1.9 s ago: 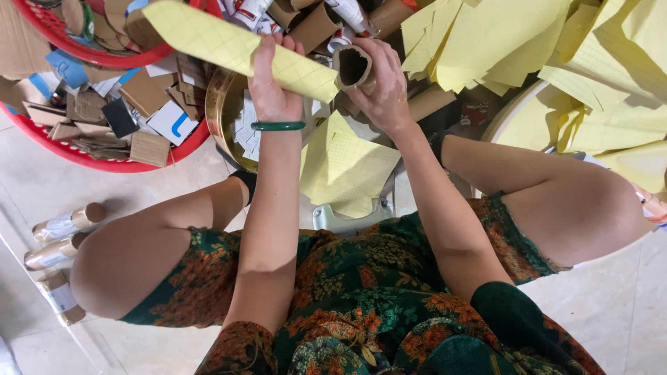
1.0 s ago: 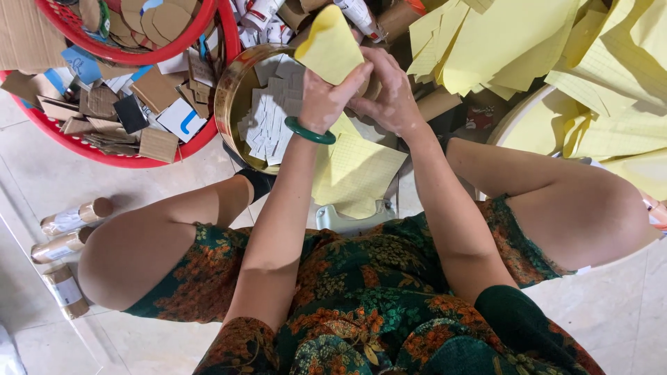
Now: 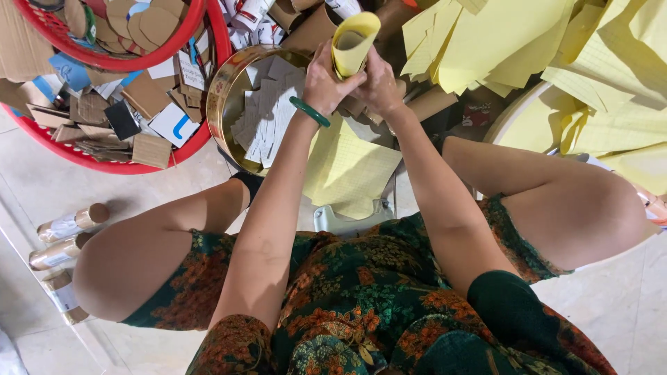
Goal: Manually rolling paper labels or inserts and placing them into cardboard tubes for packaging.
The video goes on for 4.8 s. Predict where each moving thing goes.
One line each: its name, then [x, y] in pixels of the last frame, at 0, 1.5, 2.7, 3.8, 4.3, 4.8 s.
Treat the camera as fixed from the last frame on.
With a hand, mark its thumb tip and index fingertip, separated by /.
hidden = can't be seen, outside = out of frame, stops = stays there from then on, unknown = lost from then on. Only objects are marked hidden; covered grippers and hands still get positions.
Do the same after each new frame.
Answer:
rolled yellow paper: [352, 44] [353, 70] [356, 86] [353, 85] [349, 82] [353, 79]
left hand: [363, 73]/[343, 39] [351, 82]/[338, 55] [355, 105]/[349, 67] [355, 99]/[341, 68] [346, 85]/[342, 69] [349, 85]/[348, 66]
right hand: [341, 85]/[354, 42] [364, 97]/[369, 74] [367, 95]/[363, 86] [359, 87]/[365, 72] [359, 84]/[361, 76] [361, 75]/[369, 69]

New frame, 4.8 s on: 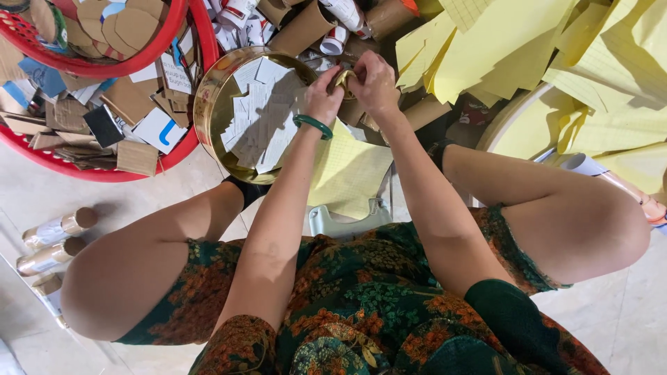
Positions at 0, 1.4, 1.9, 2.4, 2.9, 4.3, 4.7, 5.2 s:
rolled yellow paper: [343, 79] [331, 32] [268, 54] [274, 68] [318, 81] [325, 90] stops
narrow cardboard tube: [350, 104] [356, 81] [335, 102] [356, 104] stops
orange tape dispenser: [414, 5] [414, 5] [414, 5] [414, 5] [414, 5] [414, 5] outside outside
large yellow paper sheet: [495, 44] [495, 44] [495, 44] [495, 44] [495, 44] [498, 47] [543, 24] outside
stack of small yellow sheets: [421, 55] [421, 55] [421, 55] [421, 55] [421, 55] [431, 67] outside outside
left hand: [339, 86]/[337, 66] [356, 57]/[326, 15] [257, 26]/[251, 11] [266, 42]/[264, 32] [323, 60]/[319, 49] [332, 68]/[330, 54] [328, 72]/[326, 57] [327, 64]/[326, 51]
right hand: [351, 76]/[359, 70] [341, 73]/[347, 39] [320, 126]/[323, 82] [341, 71]/[360, 39] [420, 55]/[445, 26] [450, 72]/[458, 68] outside [495, 29]/[507, 23]

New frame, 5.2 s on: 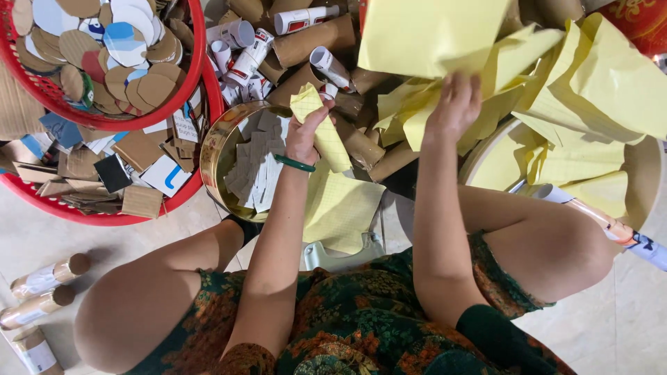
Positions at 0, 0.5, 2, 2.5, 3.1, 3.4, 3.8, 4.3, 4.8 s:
orange tape dispenser: [402, 34] [402, 36] [404, 36] [385, 12] [377, 13] stops
large yellow paper sheet: [432, 36] [442, 109] [442, 109] [442, 109] [442, 109] [439, 124] [439, 129] [447, 123] [447, 123]
stack of small yellow sheets: [412, 109] [412, 109] [412, 109] [412, 109] [412, 109] [424, 81] [425, 92] [542, 44] [542, 44]
long cardboard tube: hidden hidden hidden hidden [410, 53] [410, 53] [410, 53] [410, 53] [407, 76]
right hand: [468, 79]/[477, 73] [385, 124]/[378, 126] [422, 42]/[446, 28] [405, 17]/[419, 19] [393, 112]/[410, 78] [414, 92]/[418, 96] [419, 106]/[412, 96] [419, 67]/[451, 36] [452, 62]/[458, 77]

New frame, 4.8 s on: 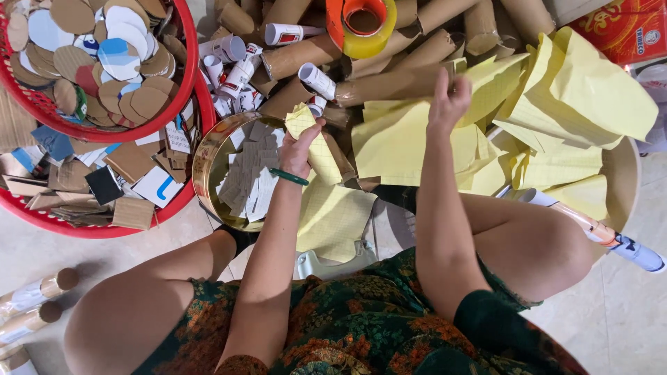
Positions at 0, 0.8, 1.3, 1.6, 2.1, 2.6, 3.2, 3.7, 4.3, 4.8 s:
stack of small yellow sheets: [509, 57] [509, 57] [509, 57] [509, 57] [509, 57] [509, 57] [509, 57] [461, 95] [473, 93] [491, 87]
long cardboard tube: [396, 85] [502, 30] [491, 28] [491, 28] [491, 28] [496, 48] [517, 94] stops
dark taped cardboard tube: hidden hidden [400, 58] [400, 58] [413, 60] [529, 74] [511, 92] stops
right hand: [439, 71]/[445, 85] [482, 68]/[467, 50] [360, 98]/[353, 70] [390, 107]/[383, 76] [392, 84]/[388, 79] [493, 72]/[503, 76] [532, 122]/[523, 120] [412, 78]/[435, 76] [410, 93]/[438, 81] [390, 112]/[406, 81]

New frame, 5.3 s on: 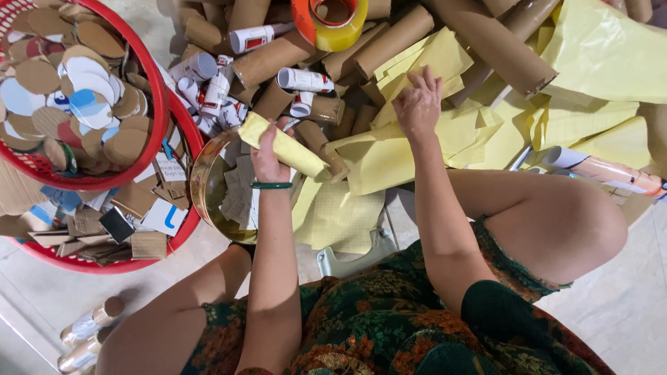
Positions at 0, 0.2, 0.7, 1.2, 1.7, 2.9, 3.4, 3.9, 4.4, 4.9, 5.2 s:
rolled yellow paper: [283, 146] [268, 143] [256, 144] [242, 145] [284, 133] [289, 141] [290, 144] [293, 147] [297, 147] [288, 132] [279, 124]
medium cardboard tube: [367, 115] [367, 115] [360, 106] [354, 89] [330, 77] [374, 36] [416, 18] [418, 6] [394, 18] stops
left hand: [273, 127]/[273, 121] [253, 123]/[252, 117] [240, 123]/[237, 117] [225, 126]/[225, 121] [273, 119]/[265, 107] [279, 122]/[273, 116] [278, 124]/[271, 118] [283, 128]/[277, 120] [288, 127]/[281, 122] [279, 115]/[272, 106] [268, 108]/[262, 100]
right hand: [399, 101]/[399, 101] [396, 103]/[398, 90] [344, 113]/[349, 92] [389, 86]/[388, 73] [376, 95]/[369, 85] [381, 88]/[378, 89] [409, 67]/[400, 66] [405, 61]/[401, 58] [394, 65]/[393, 57] [297, 33]/[294, 10] outside

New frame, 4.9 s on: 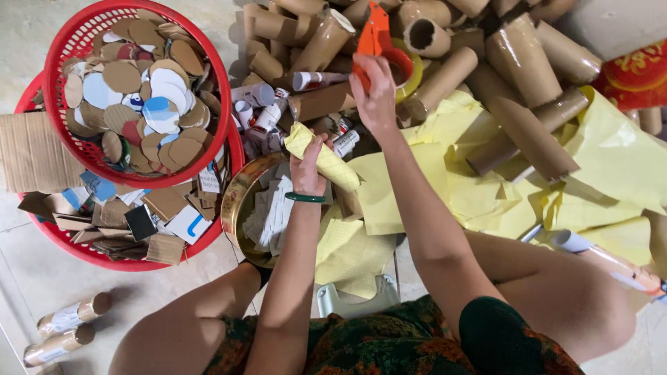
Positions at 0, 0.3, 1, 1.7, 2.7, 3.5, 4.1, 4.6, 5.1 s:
rolled yellow paper: [323, 157] [316, 148] [315, 148] [310, 145] [265, 133] [344, 134] [360, 152] [346, 139] [283, 142]
wide capped cardboard tube: [323, 44] [323, 44] [325, 53] [324, 113] [350, 147] [340, 149] [355, 161] [340, 148] [288, 166]
left hand: [319, 140]/[313, 132] [311, 132]/[305, 124] [308, 131]/[302, 124] [300, 127]/[291, 111] [239, 109]/[243, 107] [366, 153]/[334, 120] [380, 160]/[355, 127] [357, 149]/[338, 117] [306, 159]/[270, 136]
right hand: [354, 76]/[358, 58] [343, 46]/[348, 18] [333, 53]/[346, 16] [367, 134]/[363, 119] [359, 167]/[357, 131] [366, 183]/[368, 117] [375, 146]/[369, 107] [347, 136]/[334, 114] [325, 185]/[316, 177]

